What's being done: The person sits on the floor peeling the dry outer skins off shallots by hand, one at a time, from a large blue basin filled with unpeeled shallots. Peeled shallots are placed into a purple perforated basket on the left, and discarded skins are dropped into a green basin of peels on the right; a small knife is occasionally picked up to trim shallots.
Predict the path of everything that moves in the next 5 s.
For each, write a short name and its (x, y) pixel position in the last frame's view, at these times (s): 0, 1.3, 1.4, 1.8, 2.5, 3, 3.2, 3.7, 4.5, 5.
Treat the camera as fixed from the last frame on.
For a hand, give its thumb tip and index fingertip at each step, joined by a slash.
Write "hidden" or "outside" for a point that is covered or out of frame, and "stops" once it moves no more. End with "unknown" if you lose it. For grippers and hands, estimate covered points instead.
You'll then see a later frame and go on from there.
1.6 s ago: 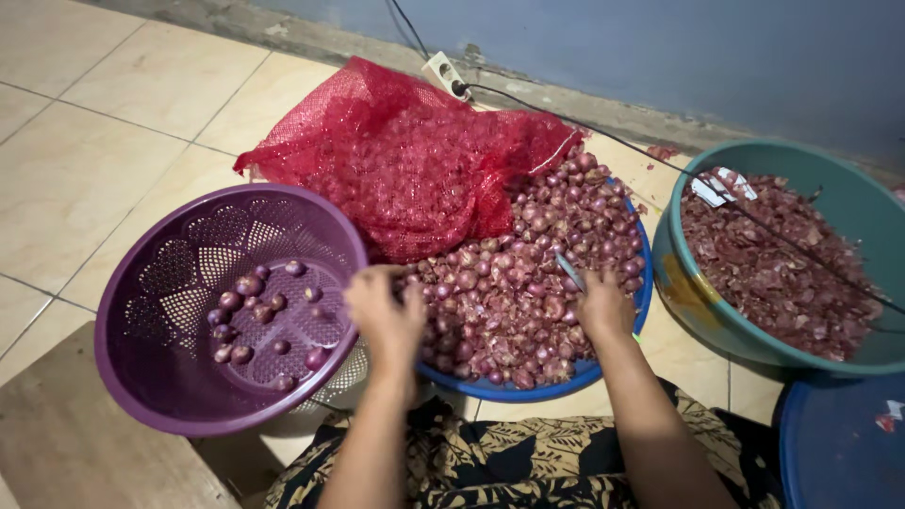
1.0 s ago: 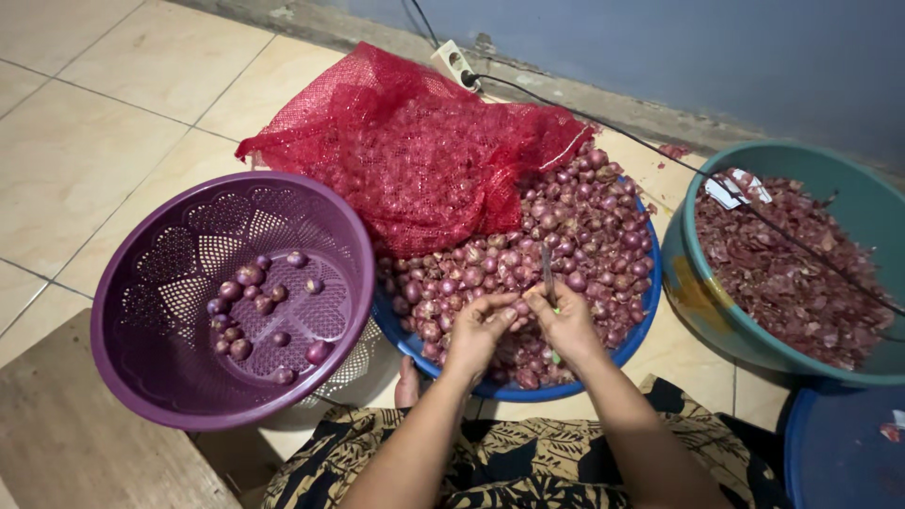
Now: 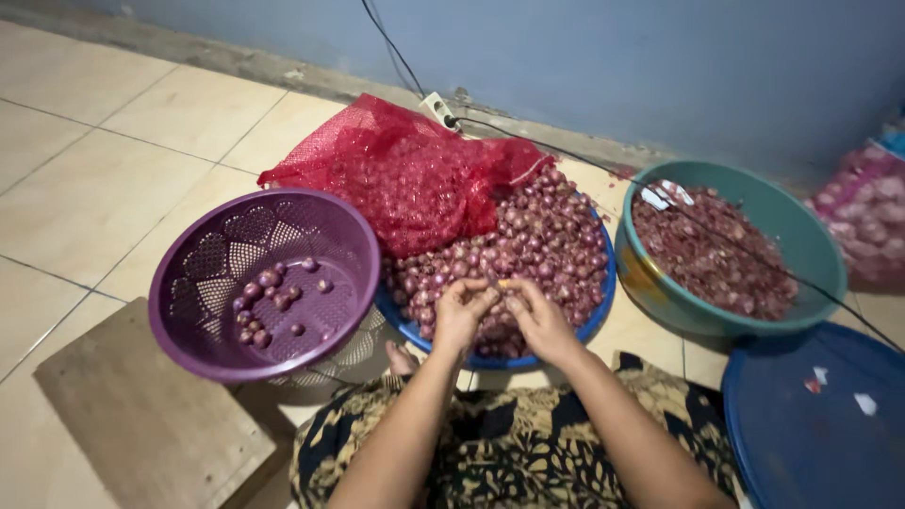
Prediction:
small knife with green handle: hidden hidden hidden hidden (512, 277) (511, 277) (522, 272) hidden hidden (536, 278)
small purple shallot: (493, 288) (514, 266) (518, 270) (514, 269) (502, 278) (502, 276) (501, 277) (503, 276) (503, 282) (395, 306)
left hand: (496, 286)/(491, 277) (508, 269)/(502, 255) (512, 267)/(507, 253) (512, 277)/(505, 258) (498, 281)/(498, 271) (498, 283)/(495, 266) (497, 285)/(497, 269) (495, 280)/(495, 271) (494, 283)/(496, 276) (406, 248)/(376, 231)
right hand: (509, 300)/(505, 282) (536, 263)/(527, 244) (537, 263)/(526, 250) (538, 274)/(534, 256) (525, 285)/(513, 274) (525, 289)/(513, 276) (530, 282)/(520, 268) (524, 294)/(514, 276) (532, 276)/(524, 270) (522, 294)/(537, 275)

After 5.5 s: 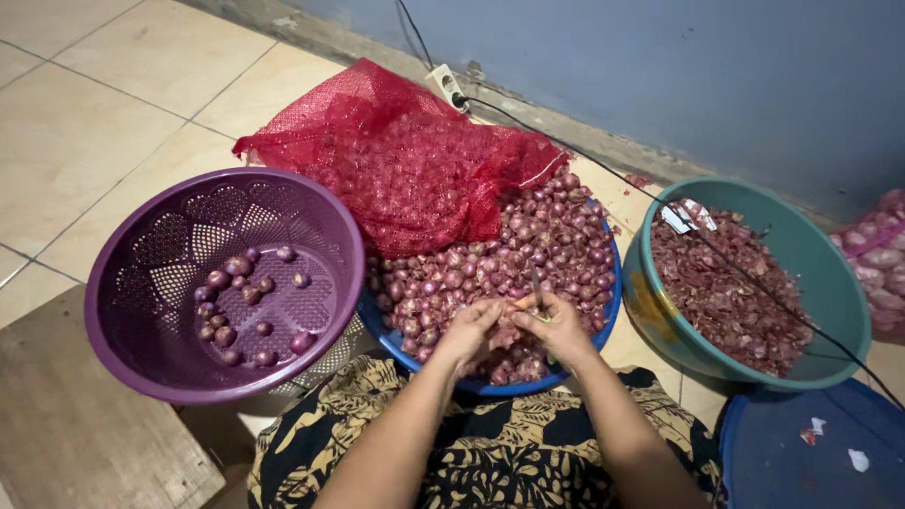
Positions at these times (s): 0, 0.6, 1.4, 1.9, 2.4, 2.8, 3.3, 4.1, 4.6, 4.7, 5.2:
small knife with green handle: (537, 298) (541, 300) (546, 302) (539, 336) (538, 325) (522, 310) hidden hidden hidden hidden hidden
left hand: (501, 300)/(517, 301) (500, 313)/(489, 291) (502, 322)/(496, 293) (508, 333)/(504, 301) (501, 324)/(501, 298) (494, 314)/(494, 292) (494, 311)/(491, 296) (492, 314)/(496, 291) (490, 307)/(491, 293) (492, 308)/(494, 295) (492, 307)/(496, 288)
right hand: (513, 313)/(514, 303) (519, 313)/(508, 295) (526, 304)/(523, 316) (520, 308)/(513, 300) (534, 306)/(524, 297) (529, 314)/(516, 305) (524, 320)/(515, 298) (528, 320)/(518, 298) (516, 321)/(510, 295) (521, 323)/(513, 299) (516, 331)/(514, 298)

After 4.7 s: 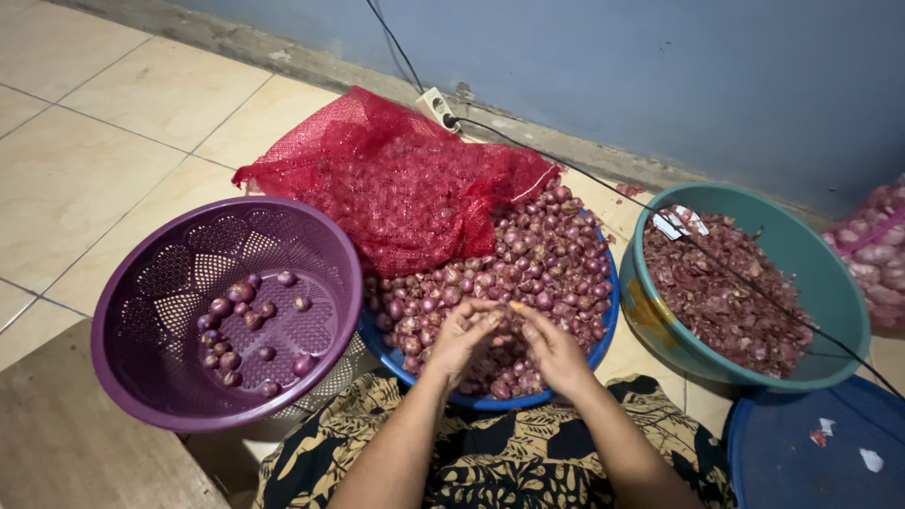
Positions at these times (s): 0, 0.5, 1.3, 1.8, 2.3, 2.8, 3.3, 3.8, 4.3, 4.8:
right hand: (524, 331)/(515, 308) (519, 339)/(515, 306) (523, 326)/(517, 323) (529, 327)/(520, 309) (521, 333)/(519, 312) (533, 333)/(522, 311) (525, 335)/(518, 310) (527, 327)/(517, 307) (522, 318)/(520, 308) (506, 297)/(514, 300)

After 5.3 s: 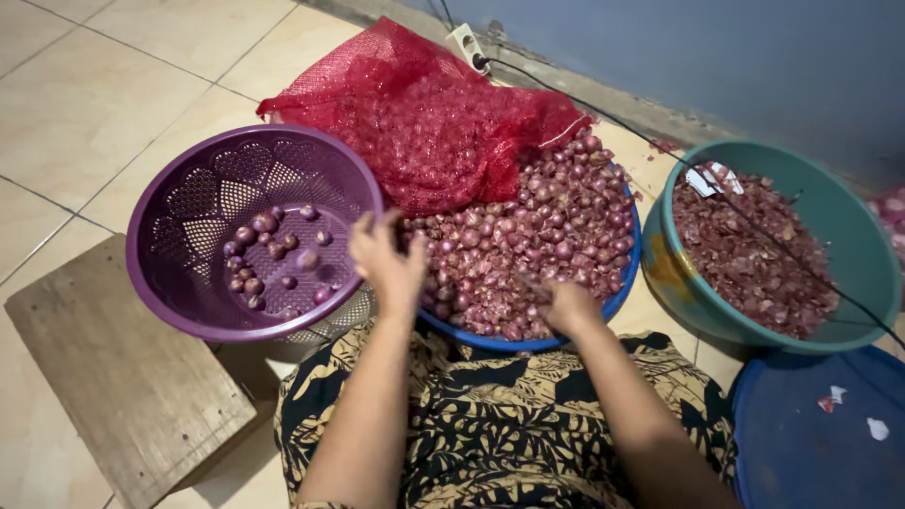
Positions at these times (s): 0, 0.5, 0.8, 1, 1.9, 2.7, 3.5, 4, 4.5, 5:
small knife with green handle: (539, 290) hidden hidden hidden hidden hidden (548, 309) (552, 275) hidden hidden
large reddish shallot: (307, 260) (318, 224) stops
left hand: (421, 239)/(398, 214) (517, 286)/(516, 273) (512, 275)/(513, 264) (510, 273)/(508, 259) (517, 284)/(515, 277) (521, 294)/(515, 279) (519, 291)/(519, 282) (532, 293)/(531, 280) (520, 281)/(523, 266) (519, 284)/(510, 263)
right hand: (534, 306)/(542, 292) (520, 292)/(521, 287) (529, 281)/(524, 268) (525, 293)/(521, 270) (521, 284)/(517, 277) (529, 298)/(521, 281) (533, 288)/(523, 281) (532, 271)/(531, 271) (540, 286)/(528, 270) (539, 292)/(527, 274)

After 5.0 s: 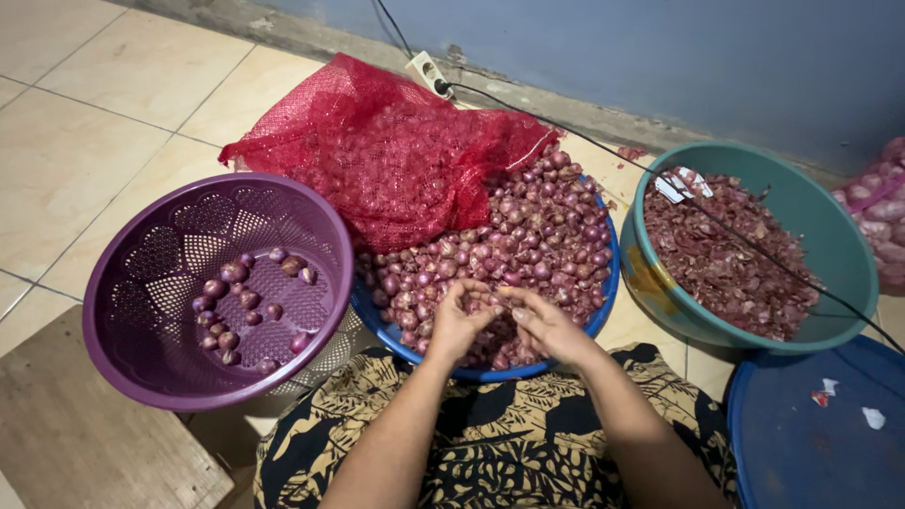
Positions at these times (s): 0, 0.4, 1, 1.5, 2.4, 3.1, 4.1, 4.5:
left hand: (499, 306)/(488, 285) (492, 297)/(491, 287) (487, 290)/(498, 287) (489, 296)/(495, 294) (465, 309)/(461, 302) (491, 301)/(497, 294) (491, 298)/(492, 285) (493, 302)/(491, 282)
right hand: (521, 312)/(507, 295) (518, 311)/(506, 290) (516, 303)/(504, 285) (512, 307)/(502, 290) (494, 309)/(501, 306) (487, 303)/(490, 296) (507, 297)/(510, 276) (501, 293)/(501, 285)

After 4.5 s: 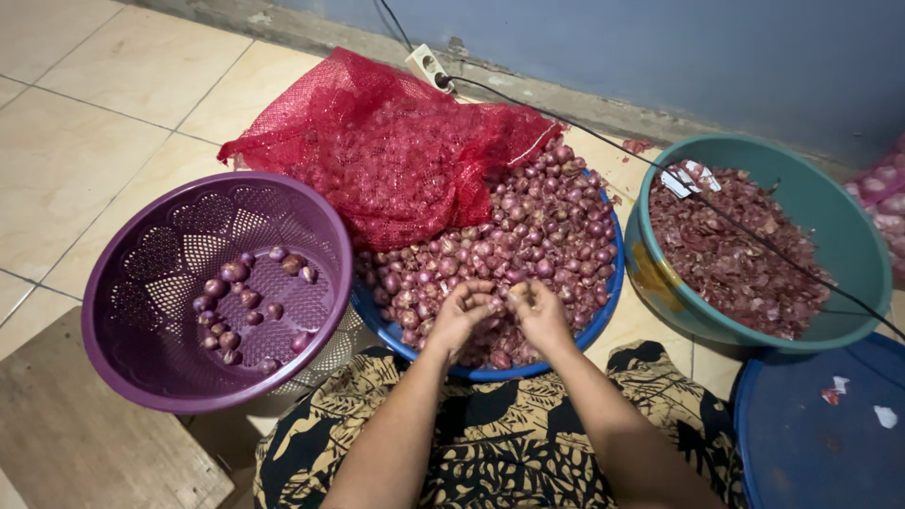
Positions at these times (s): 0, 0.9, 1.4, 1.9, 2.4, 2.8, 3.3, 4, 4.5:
small knife with green handle: (525, 291) (506, 281) (526, 283) (515, 287) (503, 290) (493, 294) (495, 297) (495, 294) hidden
small purple shallot: (496, 301) (297, 303) (295, 325) stops
small purple shallot: hidden hidden (458, 297) (494, 293) (494, 289) (486, 295) (485, 298) (485, 297) (501, 293)
left hand: (496, 300)/(494, 280) (453, 291)/(443, 273) (472, 303)/(460, 287) (495, 294)/(496, 283) (496, 295)/(492, 281) (491, 296)/(484, 283) (492, 299)/(484, 293) (495, 295)/(487, 289) (502, 299)/(500, 286)
right hand: (505, 291)/(504, 283) (499, 300)/(512, 284) (523, 299)/(527, 287) (498, 293)/(502, 286) (501, 285)/(497, 276) (501, 303)/(498, 285) (498, 296)/(498, 287) (501, 302)/(499, 284) (510, 288)/(504, 276)

